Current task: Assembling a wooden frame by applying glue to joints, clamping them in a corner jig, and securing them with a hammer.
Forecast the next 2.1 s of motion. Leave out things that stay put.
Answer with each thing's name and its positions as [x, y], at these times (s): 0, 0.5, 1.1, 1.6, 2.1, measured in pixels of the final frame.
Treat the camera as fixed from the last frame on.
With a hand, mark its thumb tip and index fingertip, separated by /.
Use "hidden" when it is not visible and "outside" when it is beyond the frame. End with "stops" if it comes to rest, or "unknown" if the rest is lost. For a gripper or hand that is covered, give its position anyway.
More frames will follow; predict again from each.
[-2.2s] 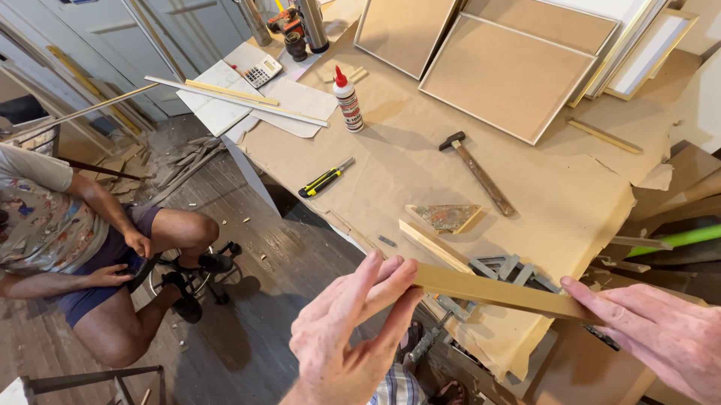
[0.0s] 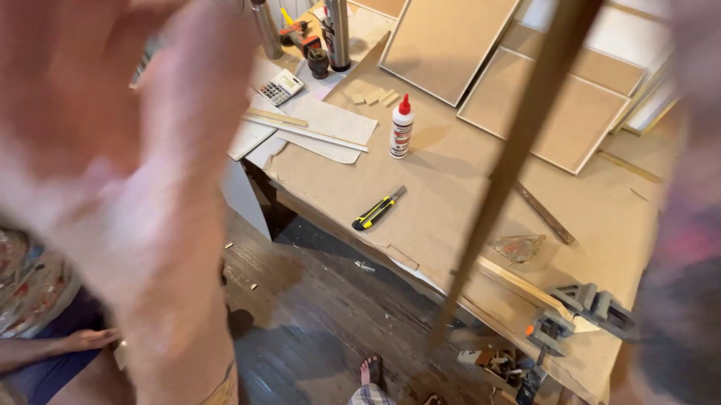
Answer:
L-shaped gold wooden frame section: [518, 146] [450, 137] [422, 222] [415, 205] [415, 202]
left hand: [217, 155]/[206, 122] [401, 263]/[383, 237] [364, 281]/[358, 269] [371, 269]/[363, 262] [376, 268]/[369, 262]

